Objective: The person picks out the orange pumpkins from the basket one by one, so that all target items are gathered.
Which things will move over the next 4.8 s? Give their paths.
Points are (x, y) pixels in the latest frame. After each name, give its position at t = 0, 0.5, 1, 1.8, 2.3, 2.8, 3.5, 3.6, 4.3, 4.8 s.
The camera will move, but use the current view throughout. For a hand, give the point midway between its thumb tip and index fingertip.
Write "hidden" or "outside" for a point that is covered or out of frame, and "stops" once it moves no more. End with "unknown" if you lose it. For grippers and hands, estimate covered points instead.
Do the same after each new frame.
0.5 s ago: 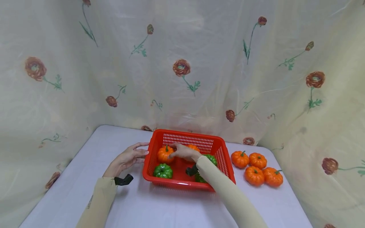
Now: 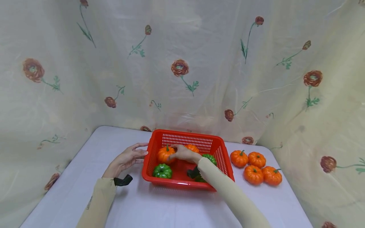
orange pumpkin: (166, 155) (182, 153) (207, 152) (250, 170) (266, 188) (270, 191) stops
right hand: (173, 150) (187, 149) (212, 147) (252, 165) (267, 182) (271, 185) (274, 182) (276, 181) (266, 157) (229, 144)

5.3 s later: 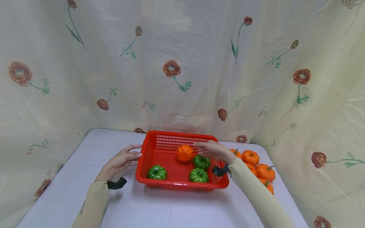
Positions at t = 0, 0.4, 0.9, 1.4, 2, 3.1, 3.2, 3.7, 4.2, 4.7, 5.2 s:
orange pumpkin: (185, 154) (185, 154) (183, 154) (181, 157) (178, 158) (180, 152) (181, 152) (199, 152) (231, 161) (246, 180) (244, 190)
right hand: (198, 144) (191, 147) (186, 146) (184, 153) (184, 157) (184, 150) (186, 149) (204, 150) (234, 158) (249, 177) (246, 186)

